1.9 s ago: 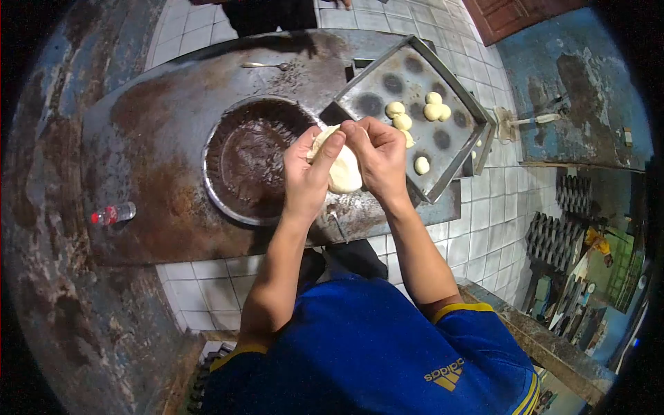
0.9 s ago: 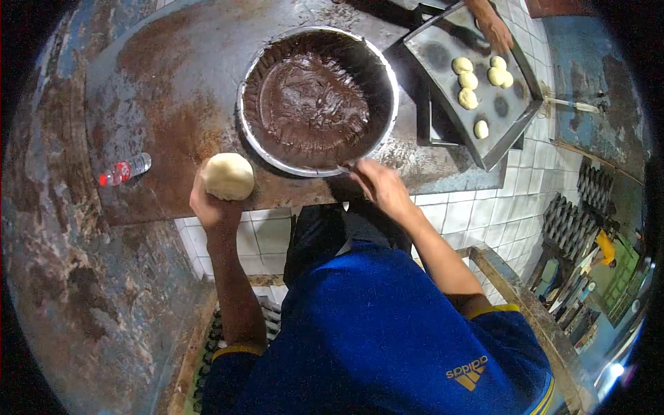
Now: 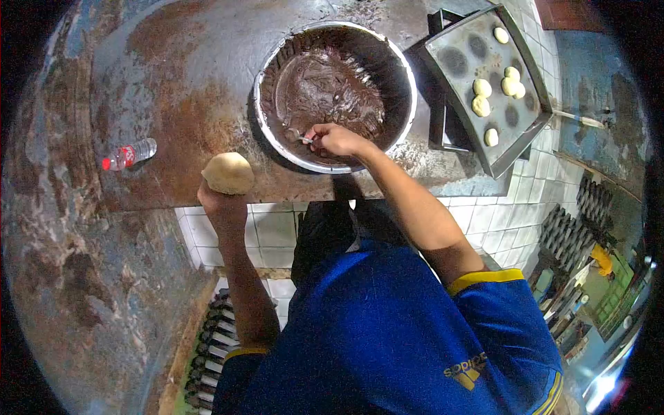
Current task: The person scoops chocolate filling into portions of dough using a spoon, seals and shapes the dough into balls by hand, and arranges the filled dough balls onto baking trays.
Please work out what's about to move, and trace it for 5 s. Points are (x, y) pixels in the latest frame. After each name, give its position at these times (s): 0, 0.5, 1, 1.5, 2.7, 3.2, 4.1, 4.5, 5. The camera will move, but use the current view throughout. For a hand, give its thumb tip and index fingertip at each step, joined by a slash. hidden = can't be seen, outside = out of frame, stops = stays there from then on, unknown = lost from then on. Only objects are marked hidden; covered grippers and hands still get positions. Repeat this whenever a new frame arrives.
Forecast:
pale dough portion: (228, 173) (239, 177) (295, 196) (386, 223) (338, 269) (388, 301) (394, 362) (390, 353) (397, 379)
metal spoon: (305, 139) (299, 140) (323, 195) (427, 179) (422, 174) stops
left hand: (240, 177)/(223, 165) (252, 180)/(235, 164) (316, 196)/(302, 179) (410, 222)/(378, 209) (363, 267)/(346, 255) (407, 308)/(401, 292) (397, 358)/(410, 344) (392, 364)/(408, 335) (404, 373)/(410, 350)
right hand: (316, 146)/(304, 140) (310, 147)/(298, 139) (367, 214)/(334, 201) (435, 191)/(428, 172) (371, 259)/(372, 257) (432, 341)/(458, 309) (397, 376)/(409, 365) (396, 405)/(439, 405) (412, 390)/(417, 384)

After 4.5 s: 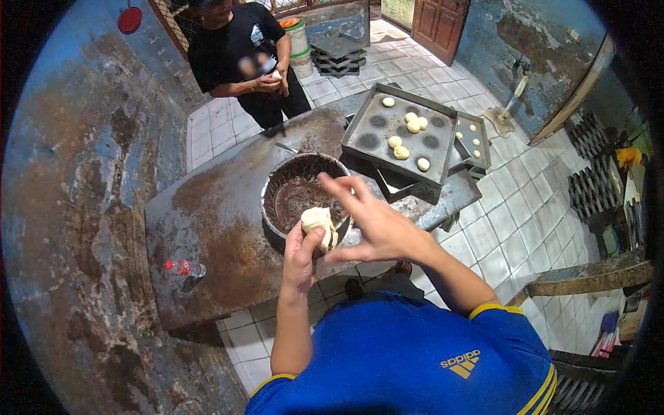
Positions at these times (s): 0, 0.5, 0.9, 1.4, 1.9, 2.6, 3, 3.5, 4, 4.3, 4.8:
pale dough portion: (319, 226) (317, 223) (315, 227) (310, 229) (304, 224) (342, 243) (321, 240) (296, 227) (324, 234) (311, 230) (367, 210)
left hand: (320, 229)/(325, 214) (329, 229)/(322, 212) (305, 222)/(314, 205) (314, 226)/(316, 213) (314, 218)/(296, 205) (383, 244)/(347, 195) (368, 230)/(325, 194) (330, 224)/(295, 184) (361, 234)/(325, 185) (348, 235)/(310, 182) (389, 209)/(356, 176)
right hand: (330, 246)/(321, 193) (330, 225)/(323, 212) (319, 244)/(306, 213) (322, 234)/(312, 197) (325, 226)/(314, 216) (345, 249)/(333, 217) (345, 256)/(331, 234) (334, 251)/(320, 231) (345, 245)/(340, 232) (352, 261)/(350, 254) (387, 235)/(378, 181)

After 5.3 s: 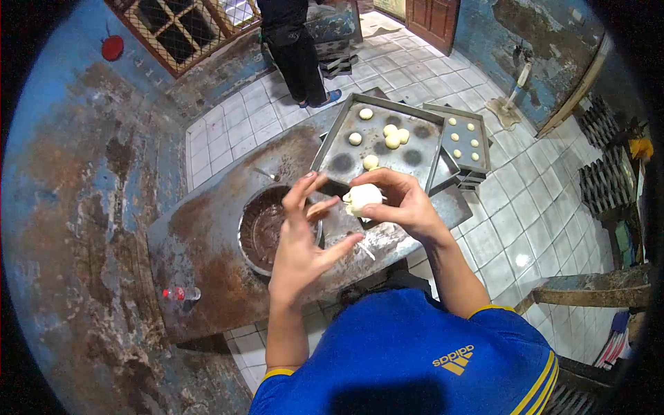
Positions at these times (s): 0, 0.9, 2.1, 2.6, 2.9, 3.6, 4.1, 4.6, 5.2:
pale dough portion: (364, 200) (441, 148) (459, 126) (454, 136) (455, 133) (450, 139) (452, 126) (505, 174) (484, 180)
left hand: (358, 234)/(310, 173) (432, 154)/(428, 148) (457, 142)/(447, 117) (441, 138)/(434, 132) (449, 140)/(441, 127) (439, 146)/(437, 139) (413, 138)/(405, 134) (407, 184)/(413, 173) (401, 193)/(397, 183)
right hand: (364, 215)/(356, 187) (448, 156)/(431, 140) (468, 124)/(442, 119) (462, 143)/(447, 126) (459, 144)/(446, 124) (456, 145)/(437, 130) (459, 125)/(439, 122) (510, 172)/(501, 168) (489, 177)/(482, 170)

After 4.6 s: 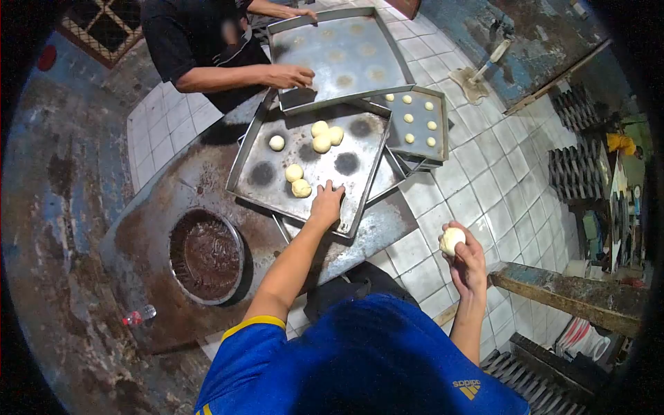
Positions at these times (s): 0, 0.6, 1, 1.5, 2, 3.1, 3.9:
pale dough portion: (452, 241) (417, 256) (388, 210) (424, 147) (439, 132) (436, 125) (406, 142)
small round dough ball: (317, 232) (306, 238) (263, 278) (310, 202) (325, 197) (305, 203) (346, 190)
left hand: (333, 207)/(342, 191) (316, 241)/(311, 227) (271, 282)/(265, 270) (317, 209)/(309, 196) (333, 203)/(323, 190) (317, 204)/(305, 192) (351, 194)/(347, 182)
right hand: (459, 246)/(450, 223) (422, 264)/(417, 239) (392, 217)/(380, 192) (434, 144)/(421, 132) (449, 126)/(435, 118) (445, 118)/(431, 110) (407, 138)/(401, 132)

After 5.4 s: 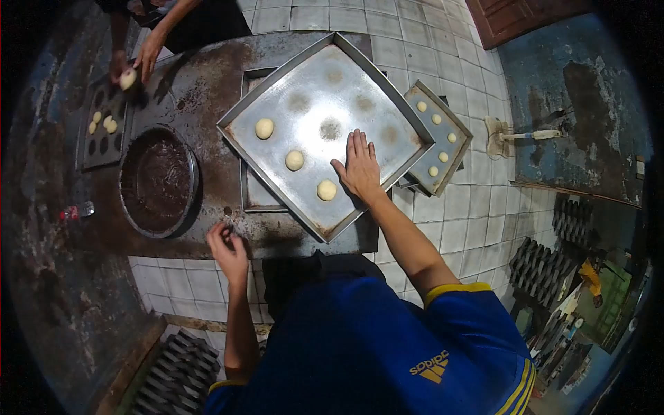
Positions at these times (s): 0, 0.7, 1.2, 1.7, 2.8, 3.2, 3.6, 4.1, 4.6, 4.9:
pale dough portion: (111, 128) (111, 128) (111, 128) (111, 128) (113, 149) (105, 262) (133, 280) (177, 309) (162, 309) (163, 293)
left hand: (234, 235)/(227, 224) (211, 267)/(204, 254) (174, 261)/(161, 246) (101, 194)/(97, 184) (104, 152)/(105, 148) (91, 264)/(96, 247) (98, 280)/(108, 263) (115, 329)/(148, 323) (122, 312)/(133, 305) (172, 302)/(164, 283)
right hand: (333, 162)/(353, 133) (345, 149)/(359, 129) (255, 182)/(263, 155) (151, 192)/(158, 174) (233, 259)/(242, 255) (94, 255)/(98, 242) (121, 295)/(121, 282) (150, 346)/(159, 339) (130, 345)/(135, 334) (120, 291)/(133, 274)

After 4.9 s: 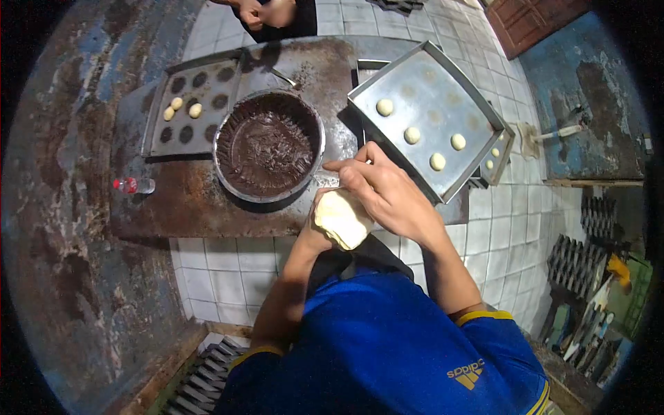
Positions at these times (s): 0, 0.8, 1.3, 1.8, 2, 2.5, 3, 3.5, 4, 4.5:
metal spoon: (348, 196) (327, 164) (269, 117) (243, 160) (231, 167) (264, 203) (356, 193) hidden hidden hidden
pale dough portion: (341, 219) (187, 201) (174, 224) (181, 230) (192, 218) (246, 206) (260, 210) (245, 243) (204, 254) (198, 258)
left hand: (362, 222)/(359, 197) (186, 197)/(187, 192) (183, 223)/(172, 213) (195, 227)/(181, 221) (204, 212)/(192, 207) (254, 205)/(241, 194) (277, 214)/(277, 208) (265, 270)/(260, 233) (201, 287)/(201, 255) (188, 280)/(195, 257)
right hand: (343, 176)/(340, 172) (317, 166)/(323, 159) (267, 116)/(270, 116) (234, 159)/(232, 155) (228, 166)/(221, 165) (297, 224)/(263, 208) (359, 203)/(359, 192) (245, 295)/(216, 241) (190, 299)/(181, 241) (210, 306)/(181, 276)

